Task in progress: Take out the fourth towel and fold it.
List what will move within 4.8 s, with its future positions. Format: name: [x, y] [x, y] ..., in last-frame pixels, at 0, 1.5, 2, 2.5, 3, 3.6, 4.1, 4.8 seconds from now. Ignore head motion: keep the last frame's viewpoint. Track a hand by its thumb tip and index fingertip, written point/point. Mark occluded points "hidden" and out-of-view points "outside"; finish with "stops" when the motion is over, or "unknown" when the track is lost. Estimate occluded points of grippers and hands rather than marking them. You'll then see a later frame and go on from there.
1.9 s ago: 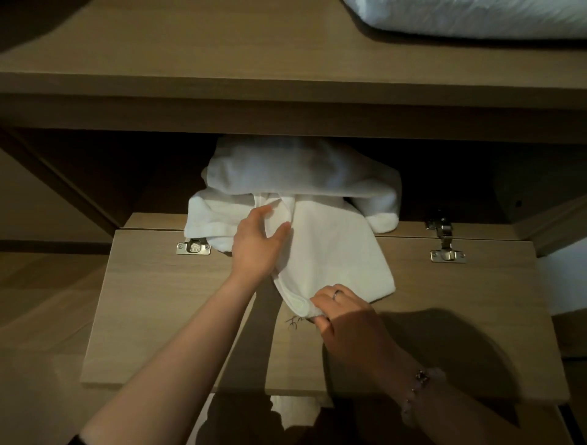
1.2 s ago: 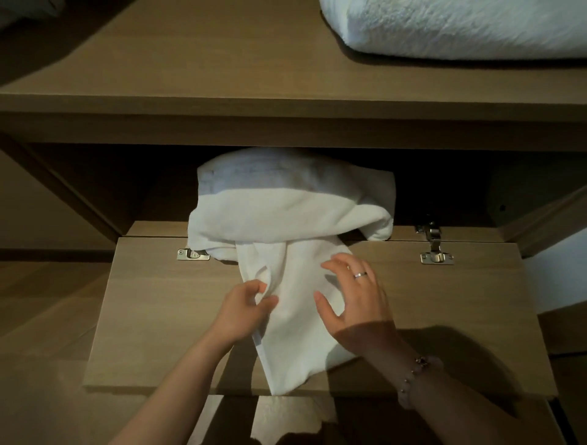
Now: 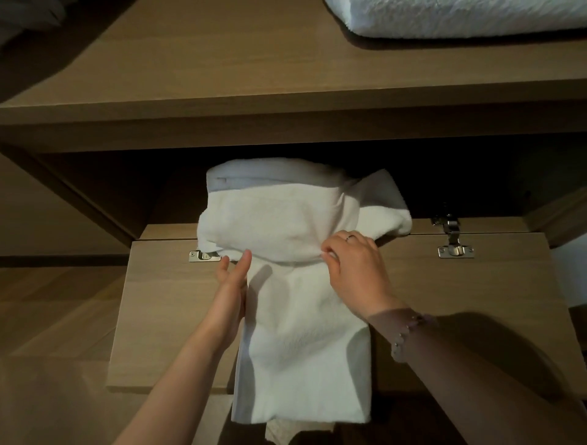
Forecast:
large white towel: [301, 280] [289, 275] outside hidden hidden hidden hidden hidden
left hand: [253, 250]/[235, 244] [269, 251]/[264, 246] unknown
right hand: [325, 257]/[324, 258] [292, 249]/[306, 239] unknown

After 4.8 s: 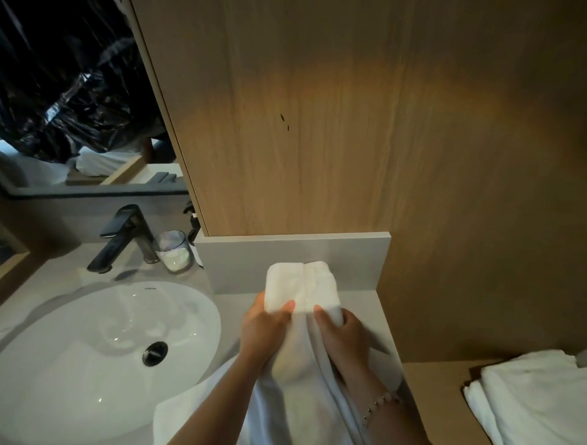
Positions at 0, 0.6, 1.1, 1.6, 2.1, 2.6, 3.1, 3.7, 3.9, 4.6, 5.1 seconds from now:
large white towel: [295, 367] [287, 370] [286, 375] [277, 372] [273, 349] [249, 340] [209, 375] [163, 351] [162, 341] [191, 364] [194, 361]
left hand: [289, 300]/[275, 289] [275, 309]/[260, 299] [265, 315]/[273, 326] [271, 283]/[259, 281] [210, 255]/[225, 273] [2, 226]/[31, 228] [126, 200]/[142, 214] outside outside [212, 274]/[208, 275] [136, 248]/[139, 266]
right hand: [318, 303]/[325, 312] [306, 310]/[330, 294] [307, 313]/[312, 309] [272, 302]/[278, 311] [321, 277]/[309, 278] [439, 309]/[429, 307] [176, 294]/[202, 234] [174, 272]/[223, 279] [204, 281]/[251, 279] [190, 258]/[188, 275] [211, 294]/[226, 309]

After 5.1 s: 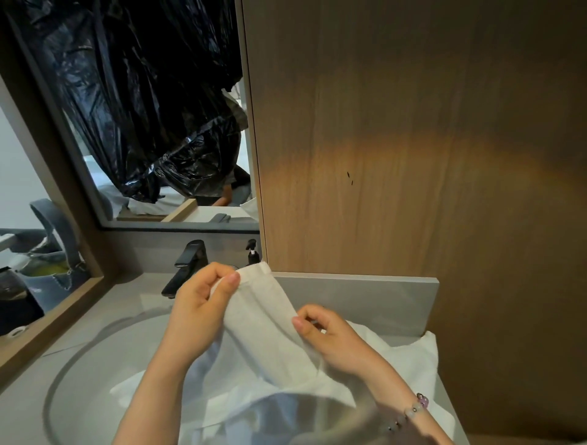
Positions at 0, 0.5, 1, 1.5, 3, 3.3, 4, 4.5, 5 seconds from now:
large white towel: [280, 376] [284, 391] [297, 372] [273, 368] [343, 336] [351, 331] [345, 370] [325, 362] [342, 378]
left hand: [244, 272]/[241, 287] [253, 262]/[255, 287] [179, 215]/[189, 225] [109, 215]/[118, 235] [297, 209]/[289, 216] [303, 211]/[295, 226] [355, 301]/[321, 302] [284, 284]/[258, 288] [349, 320]/[347, 289]
right hand: [289, 319]/[301, 334] [281, 309]/[288, 324] [327, 319]/[362, 333] [349, 315]/[375, 342] [424, 238]/[416, 246] [442, 219]/[436, 226] [343, 267]/[348, 280] [370, 292]/[395, 316] [328, 281]/[332, 296]

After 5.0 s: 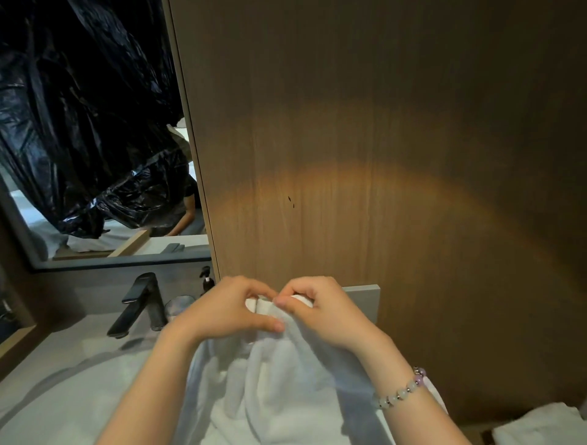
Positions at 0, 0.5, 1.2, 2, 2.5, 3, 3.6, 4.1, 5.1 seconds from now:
large white towel: [289, 385] [287, 379] [279, 376] [301, 389] [262, 383] [302, 393] [322, 376] [324, 350] [309, 346]
left hand: [292, 330]/[291, 303] [253, 308]/[243, 322] [234, 291]/[227, 275] [294, 328]/[295, 310] [315, 345]/[335, 315] [332, 337]/[317, 317] [351, 309]/[326, 324] [343, 225]/[333, 242] [280, 290]/[242, 300]
right hand: [272, 297]/[275, 310] [310, 307]/[338, 319] [318, 308]/[322, 324] [304, 314]/[298, 337] [313, 303]/[312, 324] [324, 317]/[313, 335] [367, 279]/[343, 293] [361, 200]/[352, 208] [408, 235]/[399, 233]

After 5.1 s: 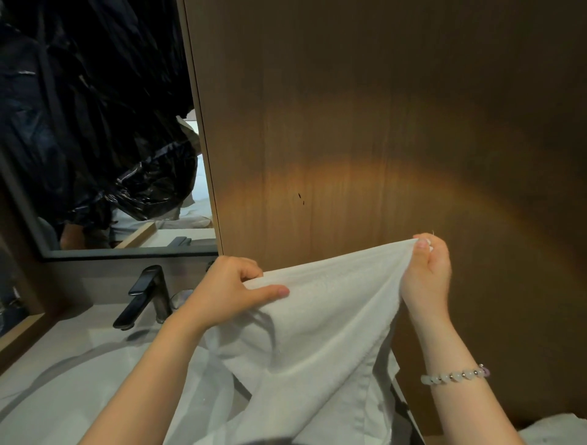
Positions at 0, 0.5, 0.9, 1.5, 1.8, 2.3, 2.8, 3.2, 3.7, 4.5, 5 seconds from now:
large white towel: [316, 349] [316, 354] [329, 345] [345, 349] [354, 348] [377, 375] outside outside outside [283, 417] [283, 421]
left hand: [287, 289]/[248, 299] [269, 294]/[258, 309] [260, 294]/[230, 298] [257, 294]/[236, 300] [245, 267]/[237, 276] [227, 246]/[230, 259] [164, 431]/outside outside [204, 359]/[206, 366] [215, 339]/[214, 347] [217, 353]/[216, 356]
right hand: [422, 237]/[413, 234] [443, 249]/[431, 243] [468, 238]/[459, 231] [500, 241]/[488, 235] [504, 235]/[493, 229] [574, 229]/[557, 219] outside outside [509, 341]/[489, 337] [372, 330]/[370, 336] [361, 342]/[364, 349]

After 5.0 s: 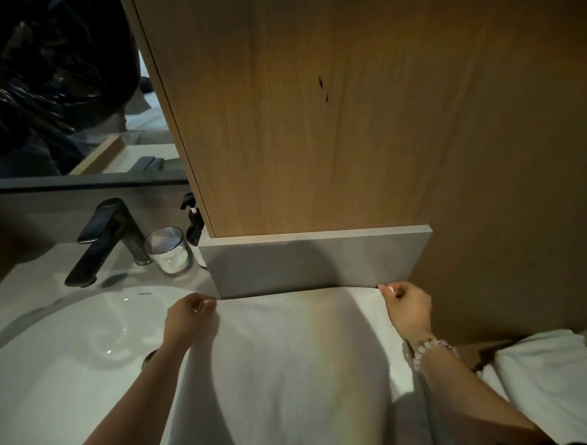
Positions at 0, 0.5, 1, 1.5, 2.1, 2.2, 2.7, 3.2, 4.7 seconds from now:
large white towel: [293, 372] [296, 392] [302, 398] [310, 396] [318, 425] [321, 425] [325, 444] outside outside
left hand: [211, 301]/[212, 303] [193, 320]/[187, 331] [205, 336]/[204, 319] [201, 335]/[211, 322] [205, 384]/[210, 365] [207, 385]/[211, 366] [197, 443]/[207, 444] outside outside
right hand: [382, 286]/[386, 292] [398, 344]/[414, 378] [403, 346]/[423, 356] [416, 334]/[435, 347] [434, 369]/[454, 391] [436, 367]/[457, 391] [442, 412]/[460, 442] outside outside

